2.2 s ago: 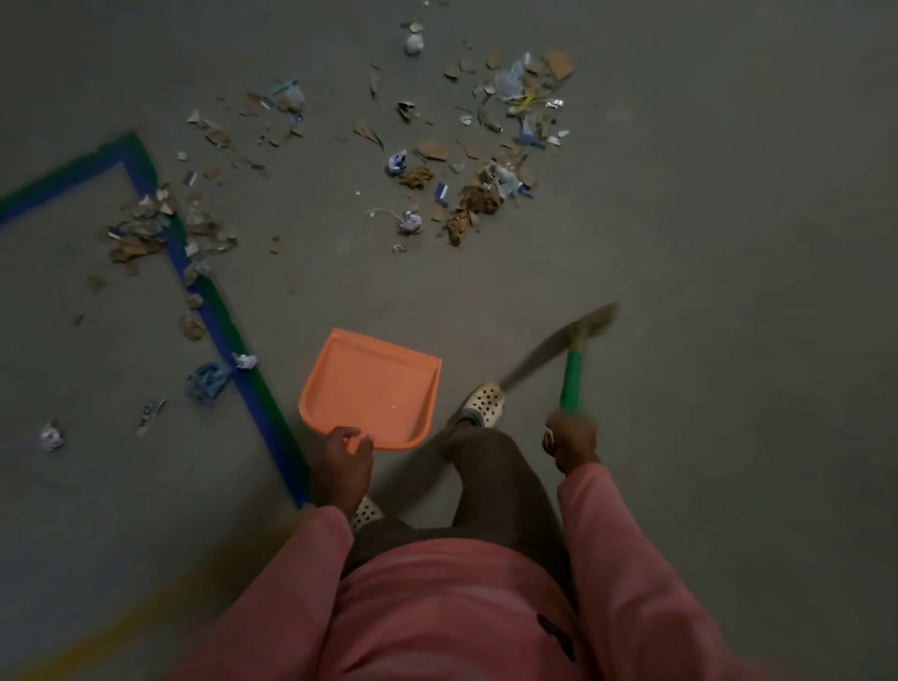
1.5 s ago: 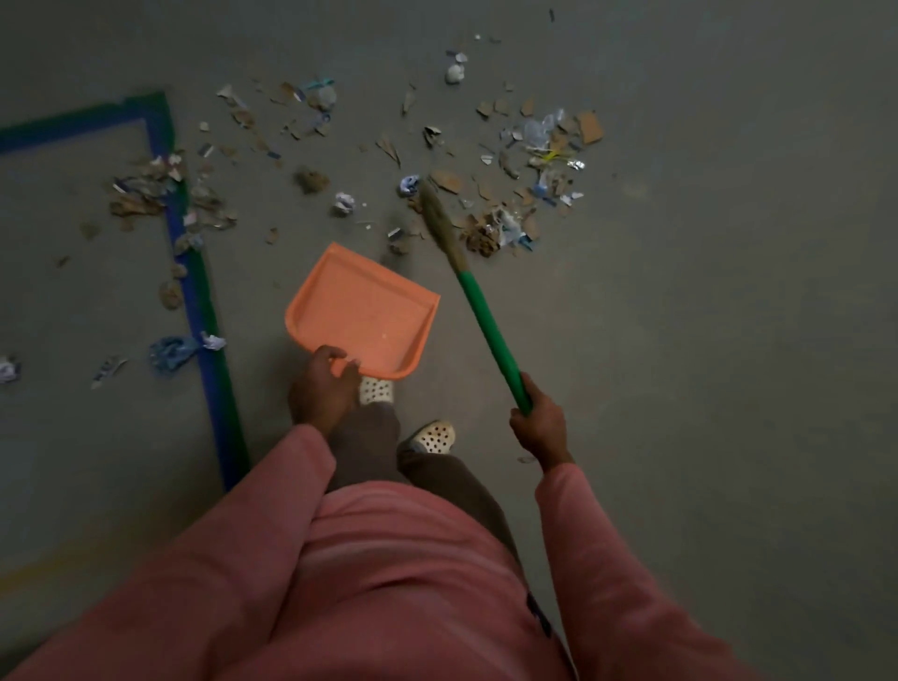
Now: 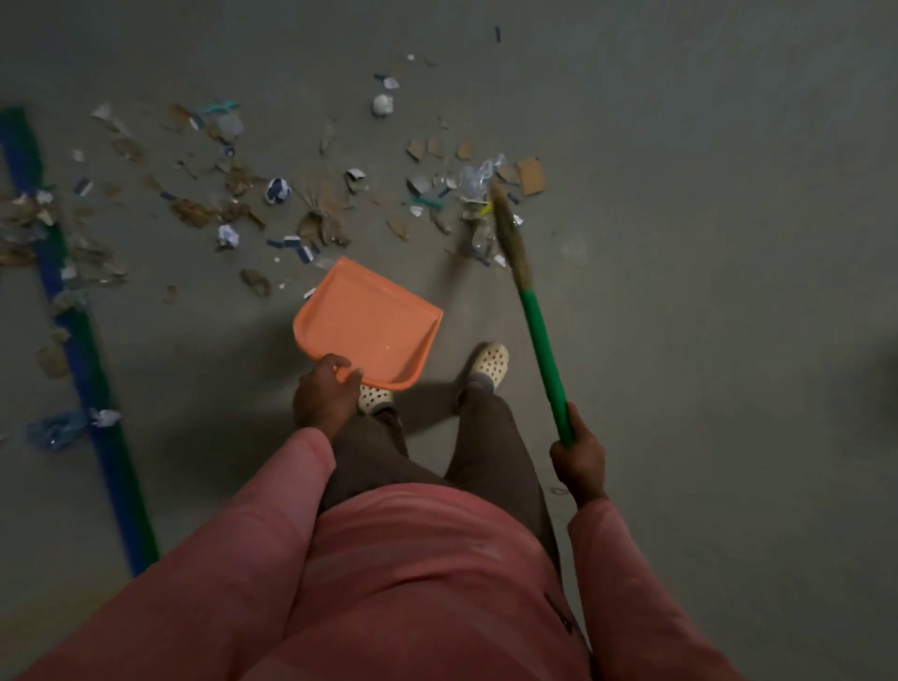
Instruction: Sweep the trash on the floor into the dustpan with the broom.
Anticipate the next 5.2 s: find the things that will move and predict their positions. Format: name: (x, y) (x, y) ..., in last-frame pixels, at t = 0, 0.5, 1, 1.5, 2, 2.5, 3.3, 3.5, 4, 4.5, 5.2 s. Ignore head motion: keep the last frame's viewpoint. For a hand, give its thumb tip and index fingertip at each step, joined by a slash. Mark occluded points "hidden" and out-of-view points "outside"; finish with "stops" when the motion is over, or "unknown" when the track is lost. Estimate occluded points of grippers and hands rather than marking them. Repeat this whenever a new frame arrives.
orange plastic dustpan: (369, 324) (433, 287) (452, 265) (468, 280) (467, 248) (490, 258) (477, 195) (450, 189) (418, 111) (425, 94) (467, 7)
green-handled grass broom: (535, 320) (497, 261) (604, 213) (537, 231) (610, 218) (551, 251) (542, 174) (468, 159) (535, 76) (459, 60) outside
paper, cardboard and plastic trash scraps: (344, 197) (382, 165) (391, 146) (373, 166) (370, 160) (370, 160) (363, 126) (344, 121) (293, 60) (298, 17) outside
left hand: (362, 372)/(352, 369) (440, 335)/(431, 336) (465, 307)/(454, 316) (482, 323)/(473, 327) (481, 292)/(466, 299) (497, 301)/(485, 304) (488, 230)/(481, 238) (468, 227)/(463, 230) (441, 141)/(440, 155) (447, 127)/(440, 136) (497, 34)/(492, 44)
right hand: (560, 452)/(568, 407) (538, 325)/(535, 299) (662, 314)/(657, 278) (591, 287)/(581, 261) (645, 315)/(641, 285) (623, 314)/(607, 283) (598, 239)/(590, 216) (558, 203)/(534, 177) (637, 147)/(616, 113) (546, 103)/(523, 87) outside/(599, 1)

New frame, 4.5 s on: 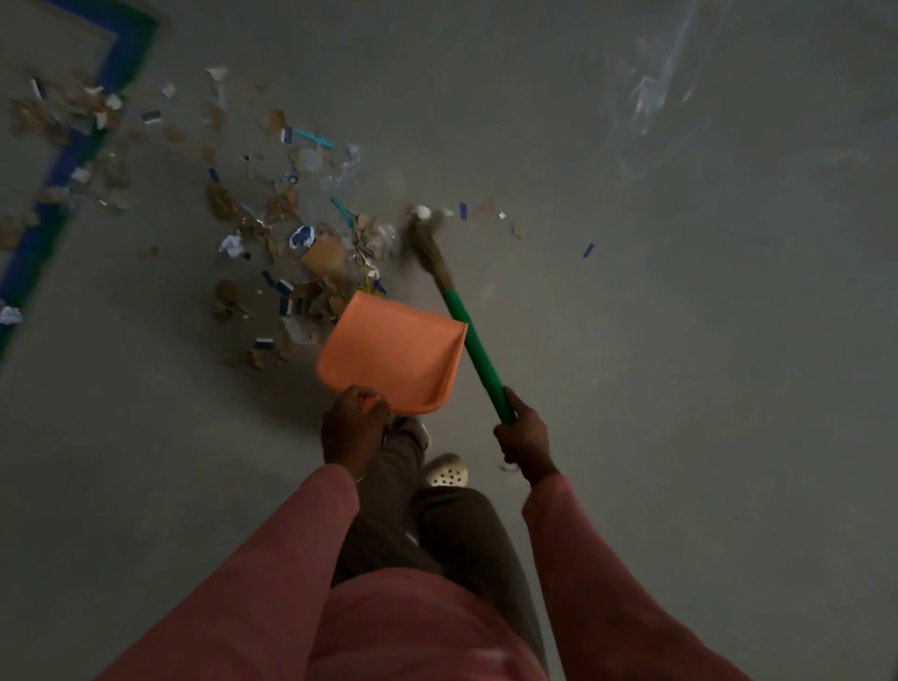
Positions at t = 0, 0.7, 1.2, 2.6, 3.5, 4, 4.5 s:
orange plastic dustpan: (393, 354) (484, 314) (457, 322) (232, 580) (20, 538) outside outside
green-handled grass broom: (466, 326) (623, 302) (504, 231) (339, 446) (139, 401) (228, 465) (5, 438)
paper, cardboard and plastic trash scraps: (297, 241) (364, 219) (352, 206) (182, 373) (29, 309) outside (28, 270)
left hand: (385, 401)/(376, 400) (488, 360)/(479, 363) (484, 355)/(478, 366) (259, 620)/(267, 618) (32, 586)/(44, 586) outside outside
right hand: (502, 433)/(506, 389) (637, 377)/(636, 359) (637, 324)/(606, 281) (402, 506)/(411, 481) (239, 498)/(237, 447) (204, 587)/(230, 564) (25, 572)/(71, 529)

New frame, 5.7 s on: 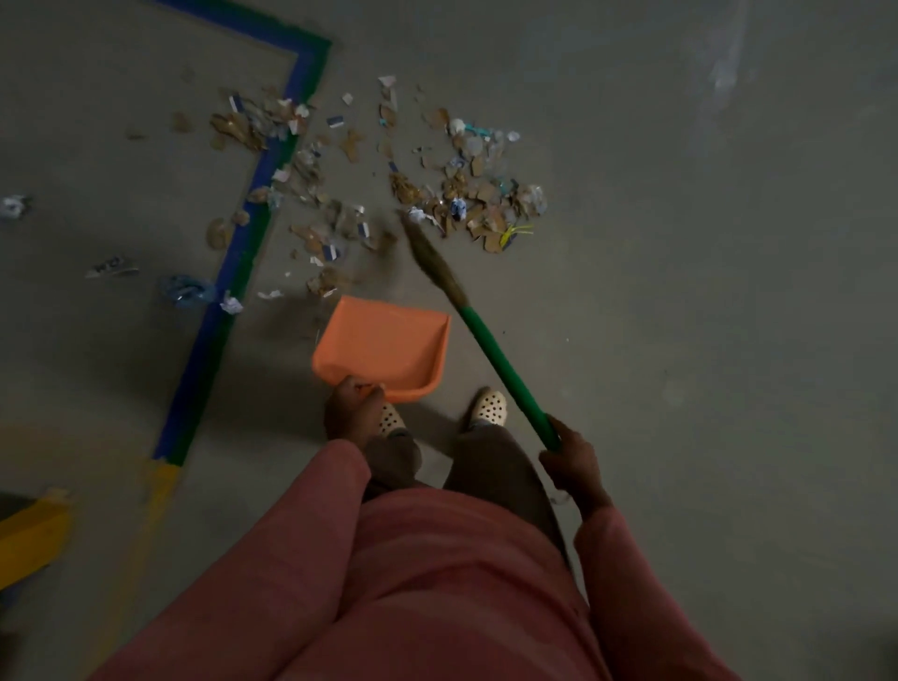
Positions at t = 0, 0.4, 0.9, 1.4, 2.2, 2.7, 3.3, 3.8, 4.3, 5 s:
orange plastic dustpan: (383, 348) (420, 335) (426, 360) (402, 352) (401, 290) (428, 233) (467, 209) (494, 193) (475, 171) (503, 114)
green-handled grass broom: (484, 337) (593, 420) (500, 358) (479, 358) (574, 309) (519, 215) (537, 197) (619, 219) (539, 166) (609, 155)
paper, cardboard and plastic trash scraps: (428, 197) (428, 197) (428, 197) (428, 197) (428, 197) (437, 154) (420, 108) (429, 93) (416, 69) (414, 73)
left hand: (384, 389)/(376, 390) (409, 375)/(398, 374) (409, 400)/(401, 399) (391, 394)/(380, 392) (398, 331)/(388, 336) (427, 272)/(421, 272) (469, 250)/(460, 251) (490, 234)/(482, 238) (479, 209)/(472, 213) (503, 150)/(495, 155)
right hand: (546, 461)/(545, 420) (566, 486)/(568, 491) (537, 477)/(541, 439) (508, 432)/(510, 431) (567, 397)/(564, 388) (556, 285)/(558, 272) (636, 280)/(621, 249) (649, 302)/(657, 282) (585, 217)/(583, 205) (669, 251)/(668, 226)

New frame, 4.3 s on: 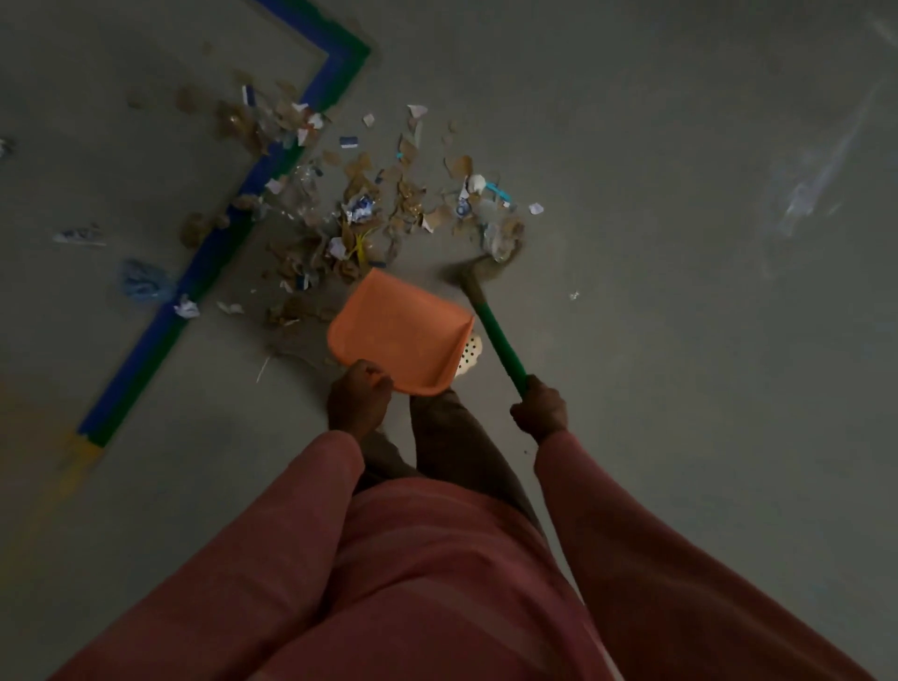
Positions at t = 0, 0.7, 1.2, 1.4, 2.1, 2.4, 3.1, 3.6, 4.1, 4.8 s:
orange plastic dustpan: (403, 331) (448, 284) (466, 290) (461, 298) (446, 308) (399, 342) (371, 304) (393, 229) (446, 162) (432, 220)
green-handled grass broom: (492, 326) (576, 334) (581, 334) (548, 295) (538, 288) (452, 291) (529, 296) (460, 199) (575, 170) (509, 194)
paper, cardboard and plastic trash scraps: (358, 213) (375, 194) (375, 194) (382, 197) (370, 207) (341, 225) (310, 217) (319, 122) (336, 96) (342, 144)
left hand: (389, 380)/(384, 377) (432, 328)/(424, 329) (444, 336)/(438, 330) (443, 342)/(436, 337) (430, 352)/(425, 348) (392, 388)/(386, 386) (366, 354)/(362, 352) (394, 273)/(390, 275) (446, 209)/(439, 213) (438, 266)/(431, 268)
right hand: (517, 406)/(525, 384) (590, 479)/(607, 441) (580, 414)/(580, 407) (572, 400)/(579, 372) (550, 358)/(551, 356) (530, 376)/(524, 339) (537, 377)/(534, 370) (538, 290)/(526, 256) (643, 286)/(644, 250) (588, 266)/(579, 235)

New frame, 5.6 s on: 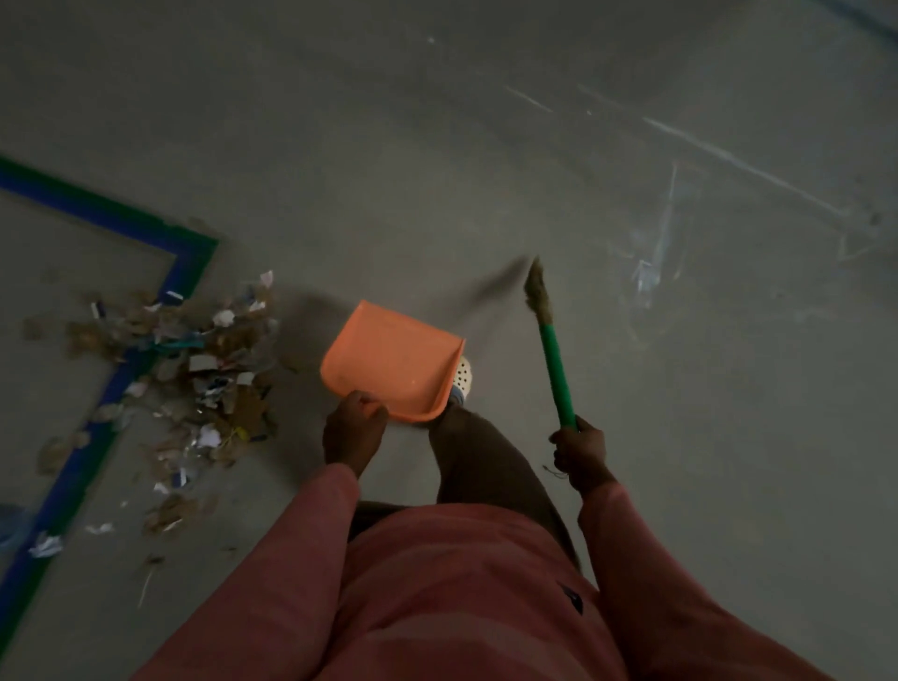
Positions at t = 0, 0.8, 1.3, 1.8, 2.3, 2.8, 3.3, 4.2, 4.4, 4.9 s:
orange plastic dustpan: (393, 362) (418, 281) (318, 308) (192, 319) (89, 301) (28, 216) (74, 167) (183, 94) (195, 93) (201, 102)
green-handled grass broom: (553, 348) (447, 247) (419, 243) (272, 191) (108, 196) outside (5, 163) (68, 78) (127, 133) (76, 64)
paper, cardboard and plastic trash scraps: (203, 372) (203, 372) (203, 372) (203, 372) (203, 372) (203, 372) outside (61, 197) (77, 201) (67, 158)
left hand: (386, 410)/(377, 409) (419, 323)/(414, 323) (337, 353)/(331, 353) (213, 349)/(215, 356) (116, 321)/(122, 335) (62, 213)/(75, 231) (107, 148)/(120, 160) (207, 62)/(218, 75) (215, 58)/(230, 71) (219, 66)/(233, 82)
right hand: (564, 448)/(557, 435) (536, 294)/(518, 269) (464, 303)/(462, 302) (357, 242)/(350, 217) (226, 195)/(210, 185) (35, 88)/(40, 88) (43, 82)/(31, 102) (96, 23)/(93, 31) (136, 62)/(136, 81) outside

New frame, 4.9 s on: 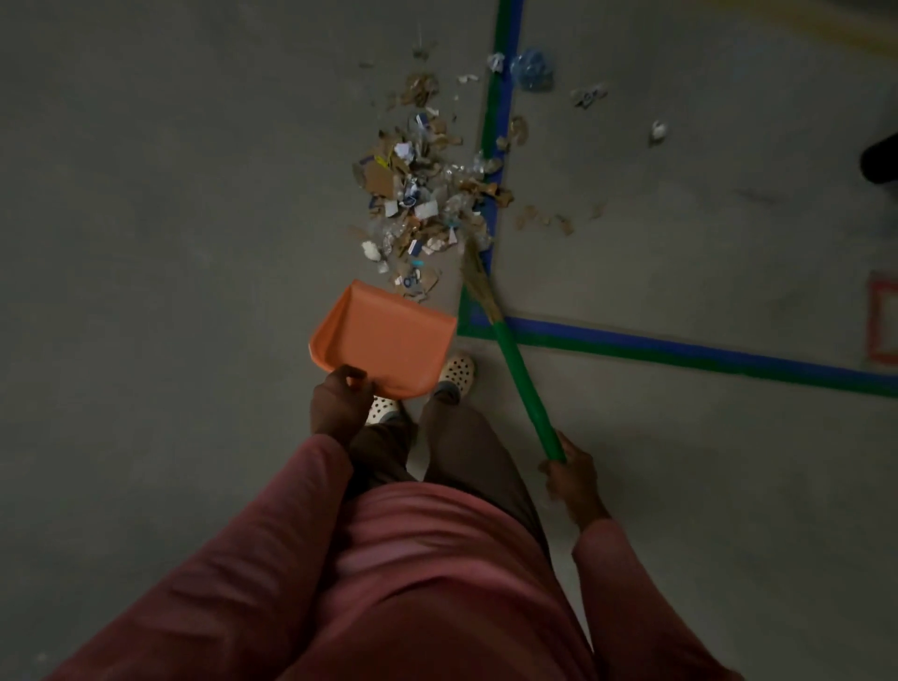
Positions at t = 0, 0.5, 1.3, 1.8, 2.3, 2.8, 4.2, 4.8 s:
orange plastic dustpan: (383, 340) (388, 339) (433, 288) (522, 244) (574, 224) (594, 234) (686, 242) (682, 182)
green-handled grass broom: (512, 354) (494, 326) (566, 347) (658, 282) (593, 201) (675, 231) (787, 231) (706, 150)
paper, cardboard and plastic trash scraps: (425, 194) (425, 185) (425, 185) (425, 185) (451, 168) (453, 176) (453, 176) (625, 72)
left hand: (374, 383)/(363, 378) (375, 380)/(365, 378) (418, 326)/(406, 319) (511, 280)/(497, 280) (579, 261)/(564, 263) (600, 271)/(586, 275) (695, 277)/(676, 281) (697, 213)/(682, 220)
right hand: (549, 473)/(552, 433) (499, 395)/(503, 388) (584, 472)/(588, 427) (652, 363)/(648, 351) (640, 260)/(630, 246) (727, 312)/(712, 292) (818, 288)/(804, 283) (802, 221)/(778, 197)

